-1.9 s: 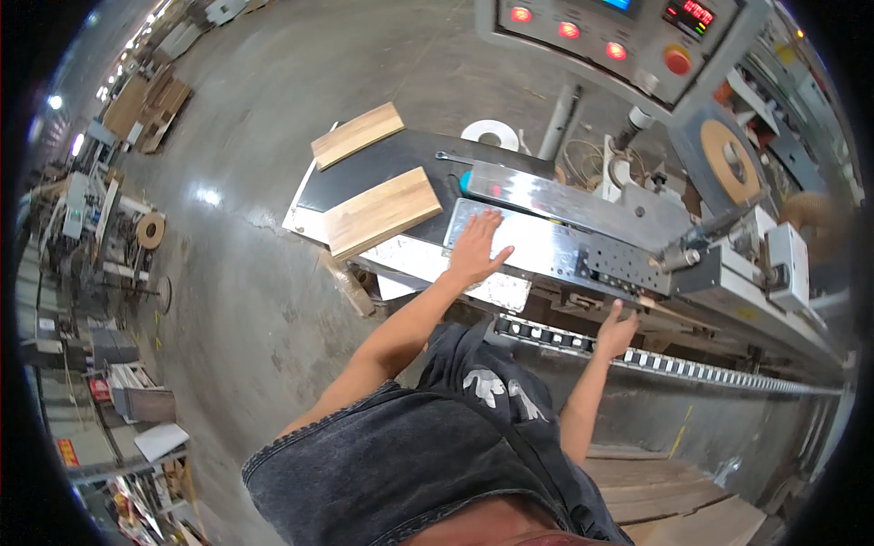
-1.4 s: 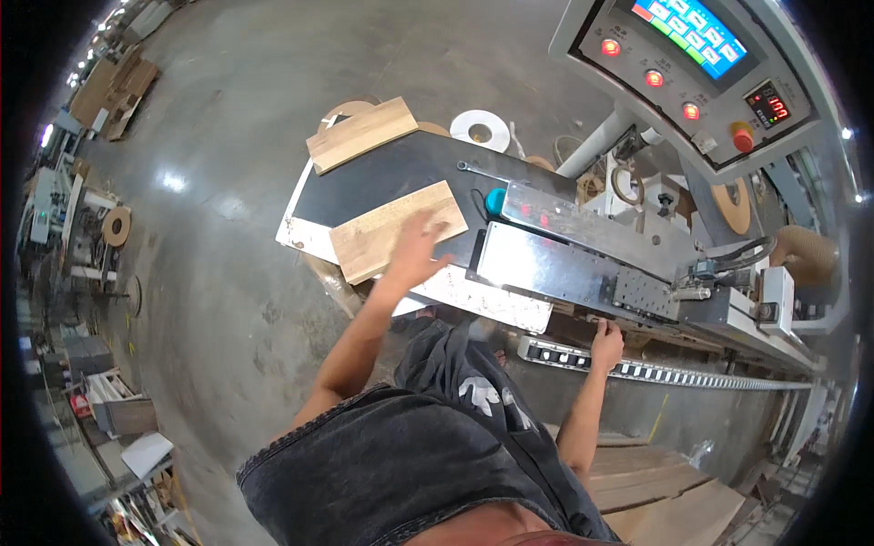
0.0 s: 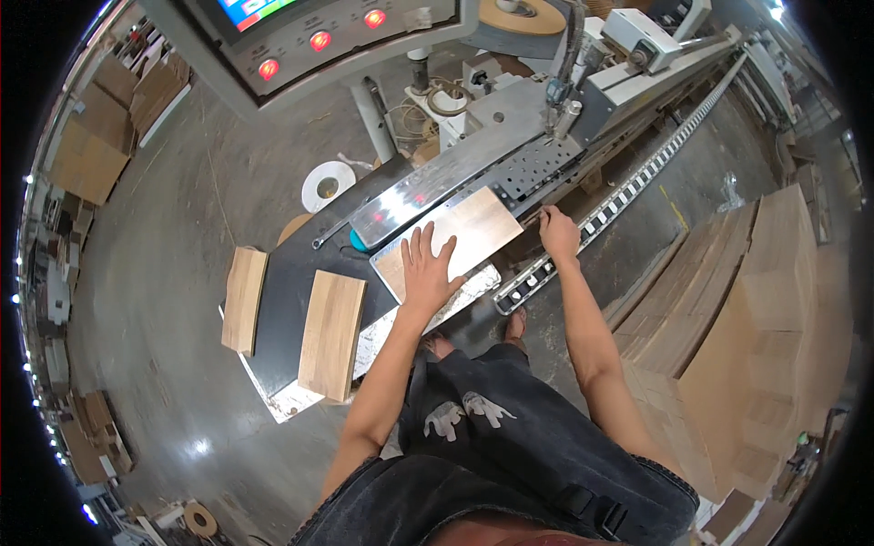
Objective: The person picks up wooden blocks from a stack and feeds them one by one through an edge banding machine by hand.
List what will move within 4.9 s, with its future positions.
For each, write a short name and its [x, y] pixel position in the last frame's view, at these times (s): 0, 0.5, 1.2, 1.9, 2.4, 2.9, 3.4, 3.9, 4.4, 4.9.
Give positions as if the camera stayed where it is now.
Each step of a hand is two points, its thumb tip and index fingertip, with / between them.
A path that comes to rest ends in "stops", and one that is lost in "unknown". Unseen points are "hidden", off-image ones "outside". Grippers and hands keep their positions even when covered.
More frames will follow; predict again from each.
light wooden board: [448, 246] [459, 225] [456, 221] [479, 208] [530, 193] [574, 170] hidden hidden hidden hidden
light wooden board: [330, 333] [330, 333] [330, 333] [330, 333] [330, 333] [330, 333] [330, 333] [329, 324] [333, 328] [391, 279]
left hand: [460, 280]/[452, 239] [463, 261]/[457, 221] [455, 265]/[453, 222] [443, 243]/[426, 222] [438, 241]/[411, 228] [440, 237]/[414, 224] [427, 281]/[412, 268] [357, 352]/[314, 325] [354, 354]/[312, 320] [403, 319]/[373, 271]
right hand: [543, 214]/[546, 211] [532, 223]/[537, 215] [434, 290]/[476, 248] [457, 265]/[505, 228] [506, 225]/[548, 191] [548, 185]/[586, 164] [517, 229]/[522, 235] [504, 251]/[512, 251] [505, 247]/[512, 247] [509, 243]/[513, 234]

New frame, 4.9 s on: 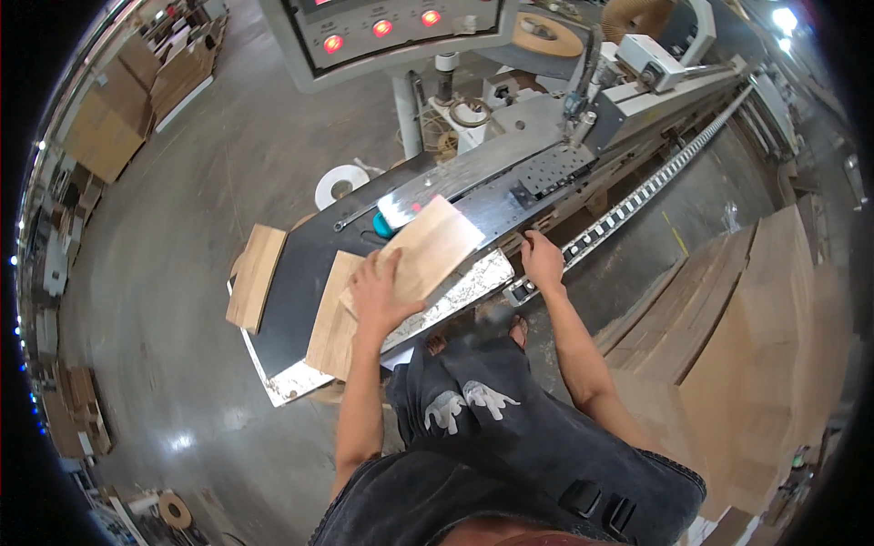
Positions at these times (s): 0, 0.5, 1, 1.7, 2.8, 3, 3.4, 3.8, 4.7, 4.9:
light wooden board: [415, 259] [469, 224] [471, 221] [496, 210] [588, 179] hidden hidden hidden hidden hidden
light wooden board: [339, 317] [339, 317] [339, 317] [339, 317] [339, 317] [339, 317] [347, 304] [343, 304] [440, 247] [466, 232]
left hand: [420, 302]/[397, 251] [475, 257]/[466, 220] [475, 250]/[463, 217] [443, 246]/[422, 230] [428, 235]/[398, 230] [430, 246]/[406, 236] [360, 308]/[329, 301] [358, 339]/[315, 302] [443, 289]/[422, 240] [470, 271]/[455, 226]
right hand: [526, 241]/[529, 234] [524, 246]/[538, 227] [454, 278]/[494, 241] [482, 251]/[525, 224] [558, 190]/[581, 186] [524, 222]/[532, 213] [494, 255]/[501, 256] [501, 258]/[509, 256] [518, 247]/[523, 238] [529, 244]/[537, 226]

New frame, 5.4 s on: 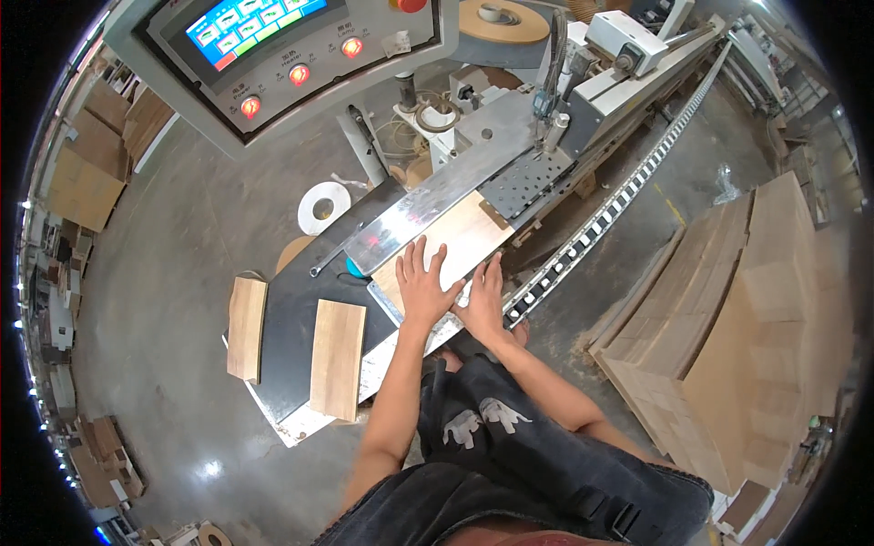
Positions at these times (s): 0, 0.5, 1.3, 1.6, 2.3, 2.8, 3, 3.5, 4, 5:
light wooden board: [442, 254] [463, 235] [510, 207] [541, 196] hidden hidden hidden hidden hidden hidden
light wooden board: [337, 359] [337, 359] [337, 359] [337, 359] [337, 359] [337, 360] [339, 354] [336, 346] [366, 317] [458, 244]
left hand: [461, 282]/[443, 247] [433, 279]/[421, 256] [420, 279]/[397, 265] [417, 277]/[392, 264] [426, 271]/[402, 258] [362, 352]/[346, 343] [360, 370]/[331, 357] [361, 371]/[322, 353] [384, 356]/[351, 323] [455, 272]/[442, 249]
right hand: [454, 297]/[486, 261] [442, 302]/[484, 264] [491, 253]/[529, 216] [510, 231]/[546, 198] [524, 242]/[519, 231] [558, 509]/[562, 525] [487, 533]/[492, 545] outside outside [446, 295]/[486, 259]

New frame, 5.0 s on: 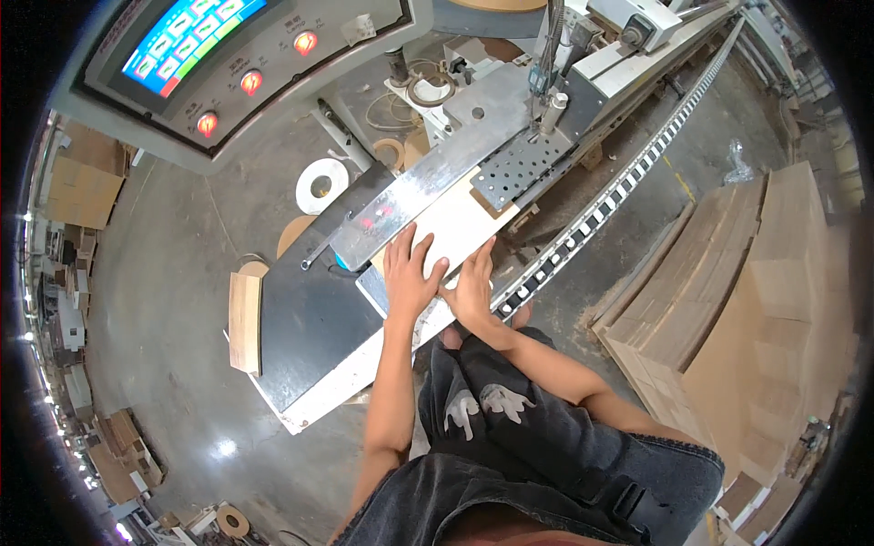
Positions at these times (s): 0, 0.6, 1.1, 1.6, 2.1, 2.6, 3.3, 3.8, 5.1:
light wooden board: [448, 232] [473, 214] [530, 191] [582, 140] hidden hidden hidden hidden hidden
stack of wooden boards: hidden hidden hidden hidden [764, 451] [764, 451] [764, 451] [764, 451] [740, 450]
left hand: [446, 262]/[432, 238] [411, 272]/[382, 259] [398, 273]/[362, 266] [382, 262]/[359, 256] [399, 253]/[385, 240] [603, 330]/[598, 300] [703, 441]/[711, 428] [759, 474]/[767, 465] [749, 430]/[745, 430]
right hand: [439, 283]/[480, 245] [467, 252]/[515, 212] [503, 215]/[543, 184] [550, 175]/[579, 149] [577, 358]/[585, 353] [596, 396]/[605, 386] [670, 462]/[671, 455] [710, 492]/[708, 488] [745, 460]/[743, 455]

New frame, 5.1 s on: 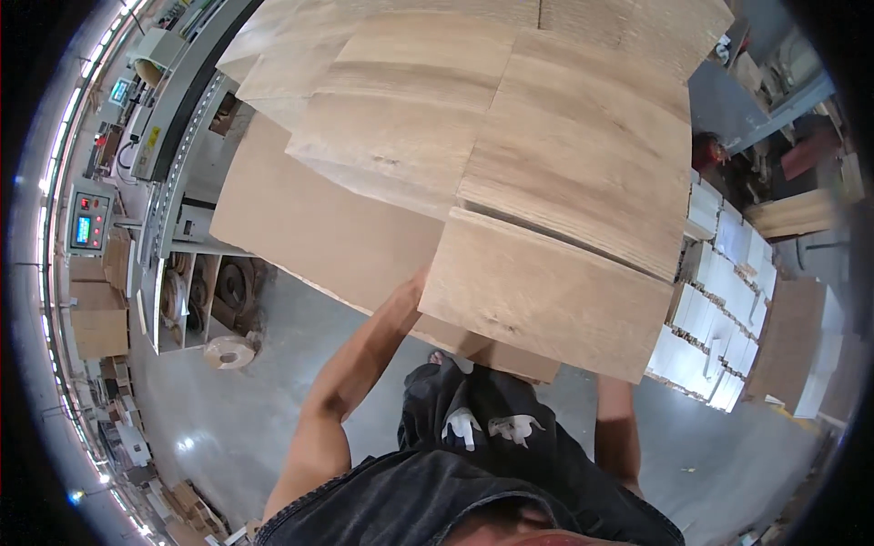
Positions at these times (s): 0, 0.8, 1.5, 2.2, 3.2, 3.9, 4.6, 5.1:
stack of wooden boards: [544, 293] [388, 319] [264, 257] [249, 224] [221, 193] stops
light wooden board: hidden hidden hidden hidden [150, 203] [154, 240] [160, 228] [168, 213]
left hand: [447, 239]/[471, 244] [282, 299]/[316, 296] [208, 257]/[227, 255] [212, 225]/[229, 227] [152, 230]/[148, 205] [157, 257]/[152, 251] [108, 257]/[114, 249] [91, 238]/[96, 231]
right hand: [624, 315]/[618, 304] [481, 316]/[480, 304] [329, 206]/[334, 201] [305, 188]/[313, 185] [219, 248]/[224, 246] [167, 252]/[167, 235] [158, 245]/[169, 219] [164, 224]/[175, 197]

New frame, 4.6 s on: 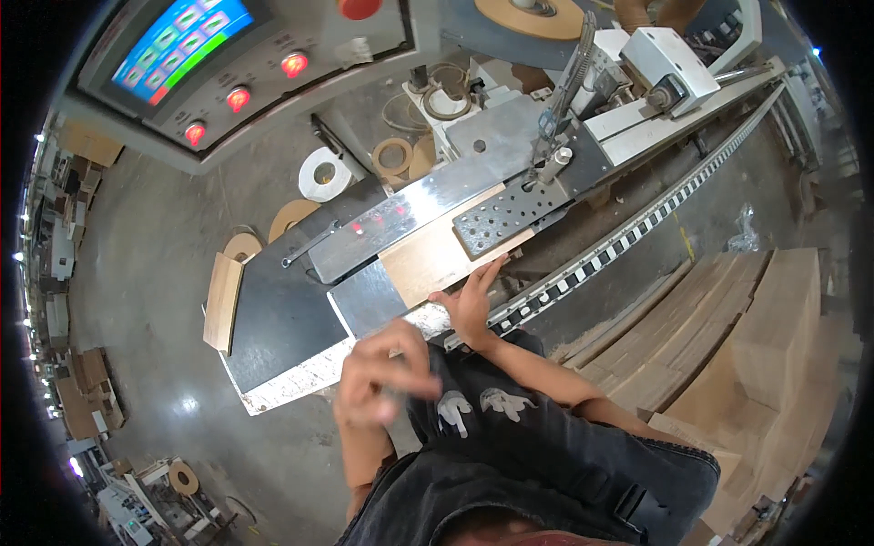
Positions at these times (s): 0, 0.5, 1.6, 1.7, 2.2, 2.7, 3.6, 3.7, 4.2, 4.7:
light wooden board: [444, 250] [490, 245] hidden hidden hidden hidden hidden hidden hidden hidden
light wooden board: [716, 464] [716, 464] [716, 464] [716, 464] [716, 464] [716, 464] [602, 432] [552, 420] [416, 327] [416, 278]
left hand: [398, 408]/[435, 382] [593, 506]/[635, 477] outside outside/[408, 538] outside [674, 477]/[711, 455] [522, 442]/[542, 406] [482, 432]/[482, 395] [400, 356]/[384, 318] [396, 315]/[384, 285]
right hand: [428, 293]/[487, 260] [473, 264]/[528, 232] [577, 305]/[598, 290] [570, 348]/[587, 334] [525, 451]/[511, 457] [548, 458]/[534, 455] [592, 412]/[584, 397] [549, 392]/[542, 380] [438, 309]/[452, 293] [426, 296]/[481, 259]

